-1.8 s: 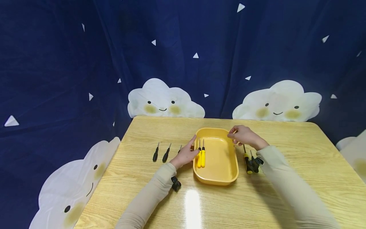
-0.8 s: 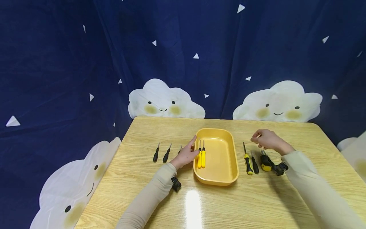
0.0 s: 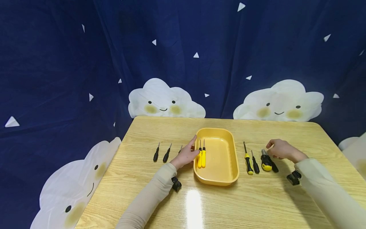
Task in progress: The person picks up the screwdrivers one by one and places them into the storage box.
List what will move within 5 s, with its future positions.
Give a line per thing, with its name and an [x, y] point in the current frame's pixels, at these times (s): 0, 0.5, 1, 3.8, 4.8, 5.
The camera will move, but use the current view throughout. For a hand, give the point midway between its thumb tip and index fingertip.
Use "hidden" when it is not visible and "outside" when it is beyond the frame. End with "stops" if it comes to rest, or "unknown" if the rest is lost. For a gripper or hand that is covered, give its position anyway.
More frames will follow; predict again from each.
small black screwdriver: [273, 165] [273, 165] [273, 166] [278, 157] [268, 148] [265, 146]
right hand: [268, 151] [270, 157] [271, 159] [276, 153] [265, 143] [263, 140]

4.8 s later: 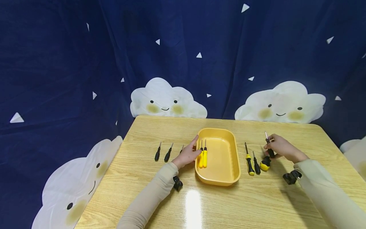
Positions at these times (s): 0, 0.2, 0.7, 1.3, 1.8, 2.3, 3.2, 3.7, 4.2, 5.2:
small black screwdriver: [270, 149] [267, 147] [260, 144] [250, 140] [240, 140] [231, 141] [220, 145] [217, 149] [215, 152] [214, 156]
right hand: [267, 144] [264, 141] [257, 137] [247, 133] [238, 133] [229, 134] [219, 139] [216, 143] [214, 148] [215, 152]

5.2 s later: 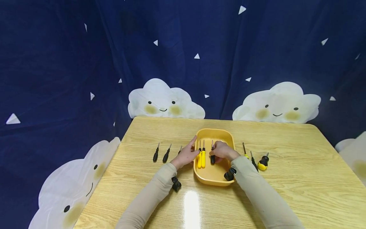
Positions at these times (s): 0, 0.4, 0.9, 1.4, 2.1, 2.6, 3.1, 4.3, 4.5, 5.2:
right hand: [213, 152] [213, 151] [213, 148] [216, 143] [225, 139] [236, 139] [247, 141] [266, 155] [267, 158] [265, 162]

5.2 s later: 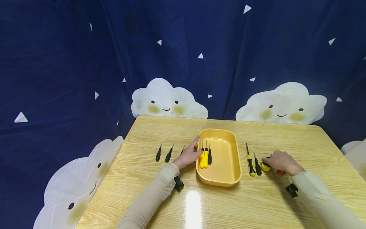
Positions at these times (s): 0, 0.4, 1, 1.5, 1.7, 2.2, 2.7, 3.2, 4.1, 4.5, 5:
stubby black and yellow screwdriver: [266, 164] [268, 164] [270, 163] [271, 164] [271, 164] [270, 163] [270, 159] [269, 156] [259, 148] [253, 145] [245, 143]
right hand: [269, 163] [269, 163] [270, 162] [269, 161] [270, 160] [268, 159] [266, 156] [265, 152] [255, 144] [251, 141] [243, 138]

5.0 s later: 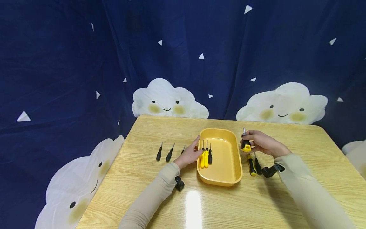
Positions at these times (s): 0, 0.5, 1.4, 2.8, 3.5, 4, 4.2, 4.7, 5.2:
stubby black and yellow screwdriver: [246, 142] [237, 141] [227, 140] [217, 148] [217, 153] stops
right hand: [244, 138] [235, 136] [225, 136] [216, 145] [216, 149] stops

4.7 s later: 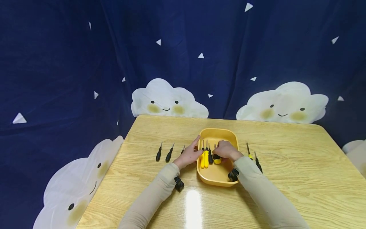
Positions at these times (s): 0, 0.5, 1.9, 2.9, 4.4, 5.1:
right hand: [217, 152] [218, 149] [238, 139] [258, 149] [262, 163] [263, 159]

